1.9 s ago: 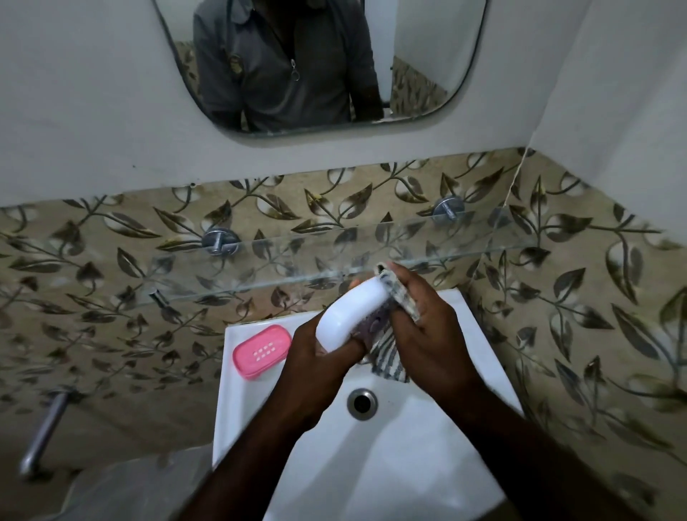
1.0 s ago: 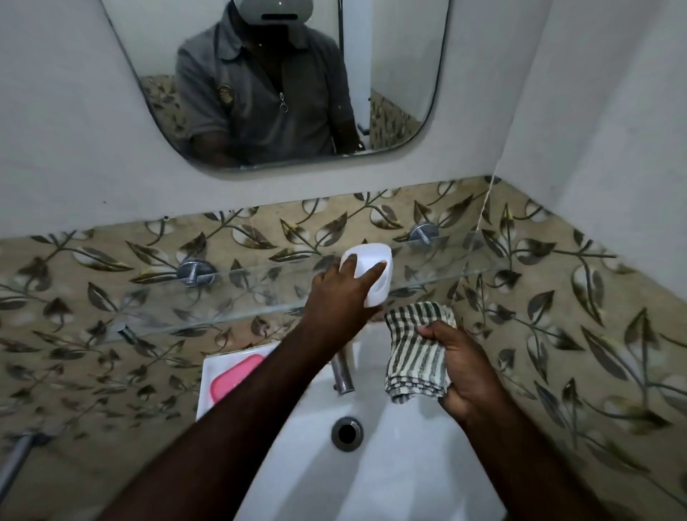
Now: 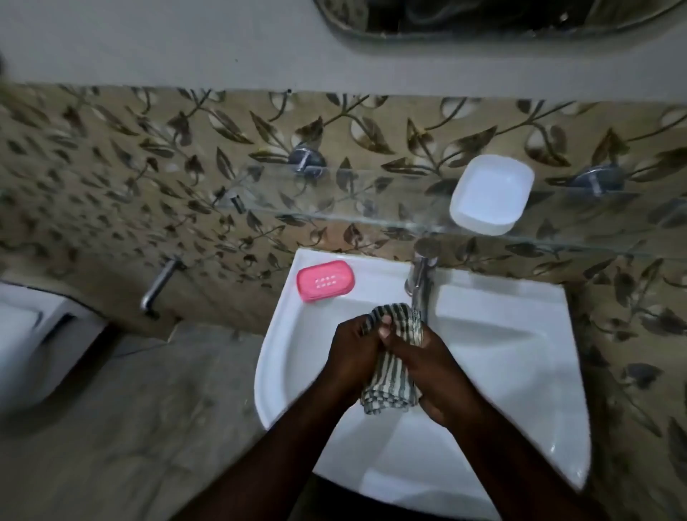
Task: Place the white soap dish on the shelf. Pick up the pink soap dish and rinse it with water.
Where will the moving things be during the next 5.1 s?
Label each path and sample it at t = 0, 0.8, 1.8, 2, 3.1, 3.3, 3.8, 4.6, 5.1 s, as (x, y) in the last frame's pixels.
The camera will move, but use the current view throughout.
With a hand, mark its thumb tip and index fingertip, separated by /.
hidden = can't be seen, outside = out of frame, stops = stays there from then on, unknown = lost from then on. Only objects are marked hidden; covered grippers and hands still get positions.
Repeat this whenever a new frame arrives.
pink slotted soap dish: (325, 280) (319, 278) (336, 287) (354, 304) (314, 323) (317, 321) (320, 327) (336, 330) (331, 346)
striped checked cloth: (391, 359) (357, 293) (382, 306) (390, 307) (404, 345) (395, 345) (381, 332) (374, 342) (356, 357)
left hand: (389, 318)/(399, 328) (300, 277)/(298, 276) (316, 308)/(319, 285) (350, 341)/(337, 285) (307, 321)/(354, 305) (303, 287)/(357, 302) (310, 292)/(359, 308) (325, 293)/(367, 304) (329, 307)/(367, 320)
right hand: (383, 329)/(378, 317) (356, 276)/(352, 273) (385, 290)/(373, 281) (394, 292)/(377, 285) (401, 332)/(400, 312) (391, 331)/(390, 309) (380, 319)/(377, 301) (362, 305)/(374, 318) (343, 321)/(352, 335)

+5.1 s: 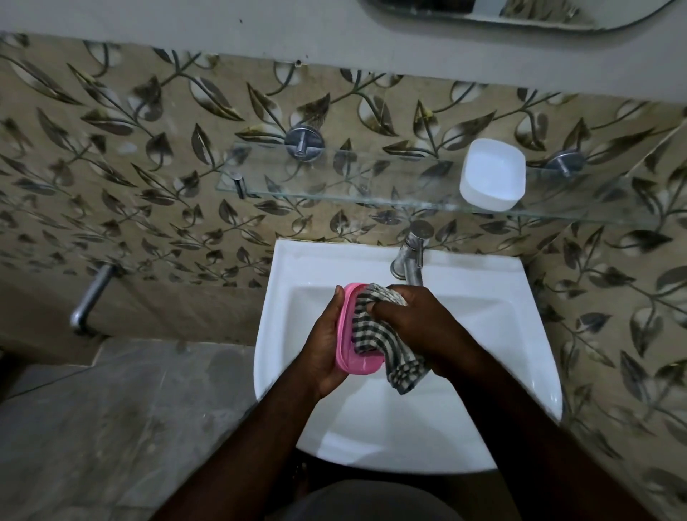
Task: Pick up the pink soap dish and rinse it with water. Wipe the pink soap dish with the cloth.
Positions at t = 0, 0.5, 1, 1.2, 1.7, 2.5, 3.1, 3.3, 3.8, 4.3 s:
pink slotted soap dish: (357, 330) (376, 338) (403, 338) (405, 336) (392, 339) (363, 315) (364, 309) (371, 299) (361, 330) (357, 332)
striped checked cloth: (386, 336) (445, 310) (426, 291) (428, 287) (443, 309) (432, 372) (422, 365) (426, 362) (411, 351) (384, 321)
left hand: (343, 292)/(380, 301) (360, 307)/(396, 327) (384, 309)/(416, 327) (386, 308)/(418, 324) (373, 306)/(401, 328) (344, 287)/(380, 297) (382, 314)/(345, 289) (386, 307)/(354, 287) (356, 295)/(376, 314) (354, 294)/(379, 298)
right hand: (371, 302)/(377, 316) (421, 256)/(433, 280) (413, 260)/(413, 264) (414, 255)/(415, 259) (431, 256)/(427, 276) (423, 339)/(421, 336) (414, 351)/(419, 323) (418, 346)/(422, 320) (411, 331)/(405, 320) (376, 293)/(381, 304)

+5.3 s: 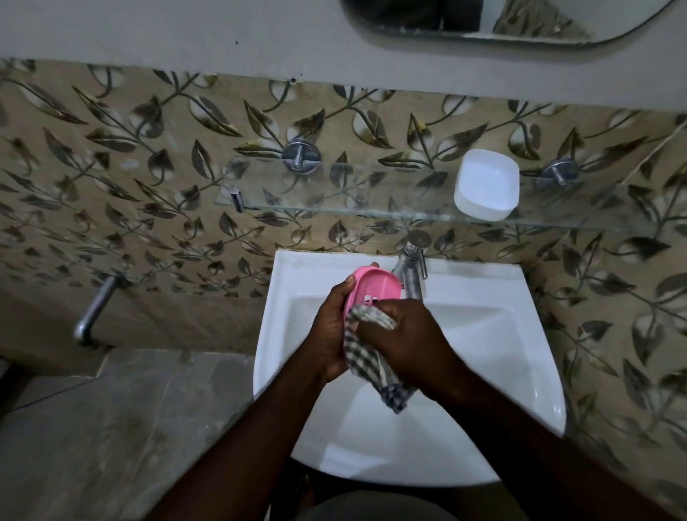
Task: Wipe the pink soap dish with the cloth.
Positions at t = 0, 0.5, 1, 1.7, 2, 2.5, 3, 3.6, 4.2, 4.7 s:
pink slotted soap dish: (371, 300) (375, 300) (364, 312) (361, 279) (356, 281) (356, 265) (345, 281) (347, 287) (355, 295) (350, 274)
striped checked cloth: (371, 354) (386, 358) (387, 317) (368, 340) (377, 297) (363, 326) (358, 329) (353, 331) (360, 334) (360, 332)
left hand: (360, 282)/(390, 286) (359, 278)/(396, 291) (370, 281)/(400, 286) (358, 260)/(388, 280) (358, 256)/(388, 266) (341, 238)/(376, 254) (331, 245)/(364, 262) (336, 276)/(356, 262) (339, 276)/(370, 268) (342, 262)/(360, 239)
right hand: (357, 322)/(361, 332) (363, 327)/(363, 335) (378, 279)/(370, 285) (351, 302)/(351, 312) (364, 258)/(362, 261) (343, 310)/(346, 313) (341, 338)/(346, 332) (340, 337)/(339, 330) (348, 342)/(345, 330) (333, 305)/(336, 310)

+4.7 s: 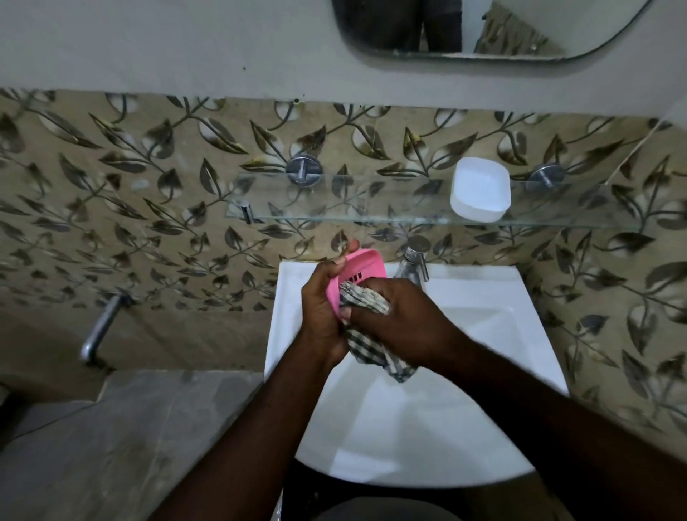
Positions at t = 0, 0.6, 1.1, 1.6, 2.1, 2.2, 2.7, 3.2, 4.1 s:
pink slotted soap dish: (356, 277) (344, 263) (349, 259) (340, 268) (319, 264) (321, 259) (332, 258) (332, 259) (348, 280)
striped checked cloth: (370, 330) (362, 320) (363, 321) (362, 301) (348, 313) (334, 305) (349, 306) (365, 302) (373, 298)
left hand: (350, 265)/(364, 244) (338, 252)/(356, 223) (340, 247)/(361, 223) (333, 239)/(370, 257) (308, 241)/(340, 233) (317, 243)/(351, 236) (330, 240)/(357, 233) (314, 227)/(356, 227) (350, 249)/(377, 258)
right hand: (343, 305)/(347, 310) (335, 302)/(335, 299) (338, 295)/(344, 294) (346, 286)/(344, 285) (327, 291)/(336, 306) (313, 296)/(311, 288) (331, 295)/(328, 285) (347, 313)/(345, 287) (384, 297)/(358, 284)

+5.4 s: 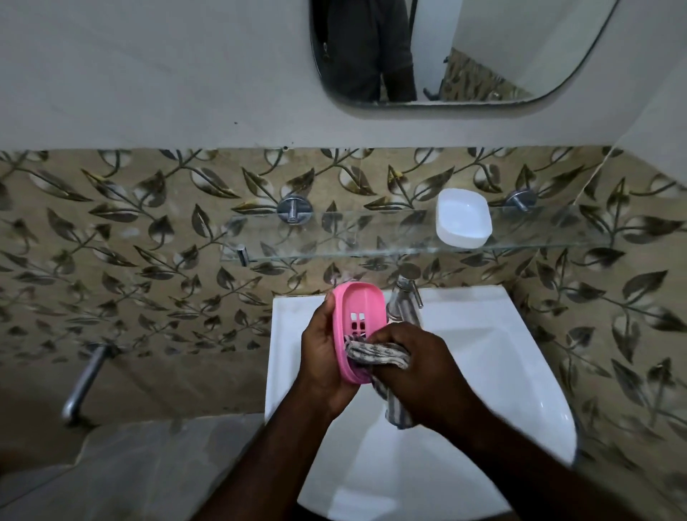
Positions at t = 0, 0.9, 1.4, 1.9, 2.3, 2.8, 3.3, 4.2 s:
pink slotted soap dish: (360, 328) (368, 331) (378, 334) (364, 333) (374, 342) (357, 316) (372, 319) (371, 336)
striped checked cloth: (381, 365) (392, 349) (401, 312) (383, 340) (391, 329) (380, 383) (394, 394) (418, 374)
left hand: (336, 296)/(381, 305) (344, 295)/(395, 305) (359, 292)/(403, 295) (346, 296)/(395, 304) (354, 303)/(399, 301) (344, 293)/(384, 301) (350, 283)/(381, 298) (351, 297)/(384, 313)
right hand: (367, 362)/(365, 350) (406, 351)/(392, 332) (391, 309)/(399, 285) (380, 336)/(380, 318) (394, 336)/(399, 310) (365, 350)/(374, 342) (387, 387)/(393, 370) (407, 359)/(414, 348)

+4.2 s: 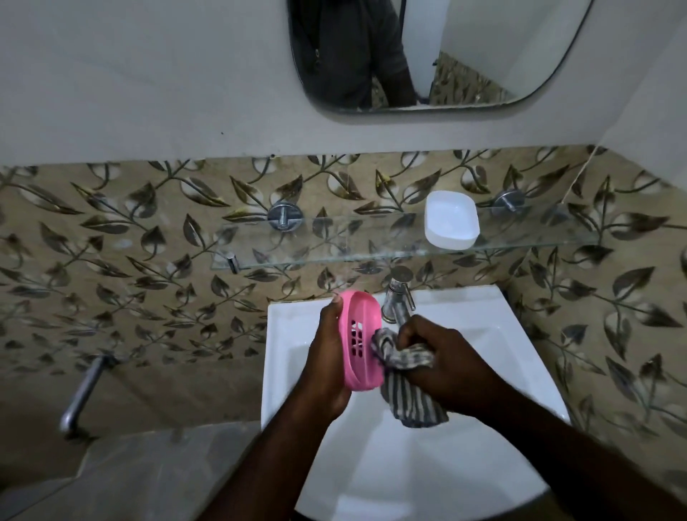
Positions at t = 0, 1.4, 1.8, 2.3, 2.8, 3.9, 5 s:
pink slotted soap dish: (361, 339) (361, 336) (343, 339) (343, 333) (340, 329) (351, 318) (371, 349)
striped checked cloth: (407, 376) (416, 325) (375, 336) (349, 340) (378, 331) (348, 349) (390, 320)
left hand: (340, 301)/(374, 316) (373, 358)/(379, 322) (349, 348)/(361, 351) (343, 345)/(347, 358) (343, 335)/(346, 330) (333, 343)/(351, 352) (378, 360)/(379, 334)
right hand: (397, 361)/(403, 350) (407, 312)/(397, 282) (373, 343)/(356, 303) (359, 355)/(333, 312) (375, 336)/(359, 292) (358, 357)/(327, 311) (389, 326)/(369, 291)

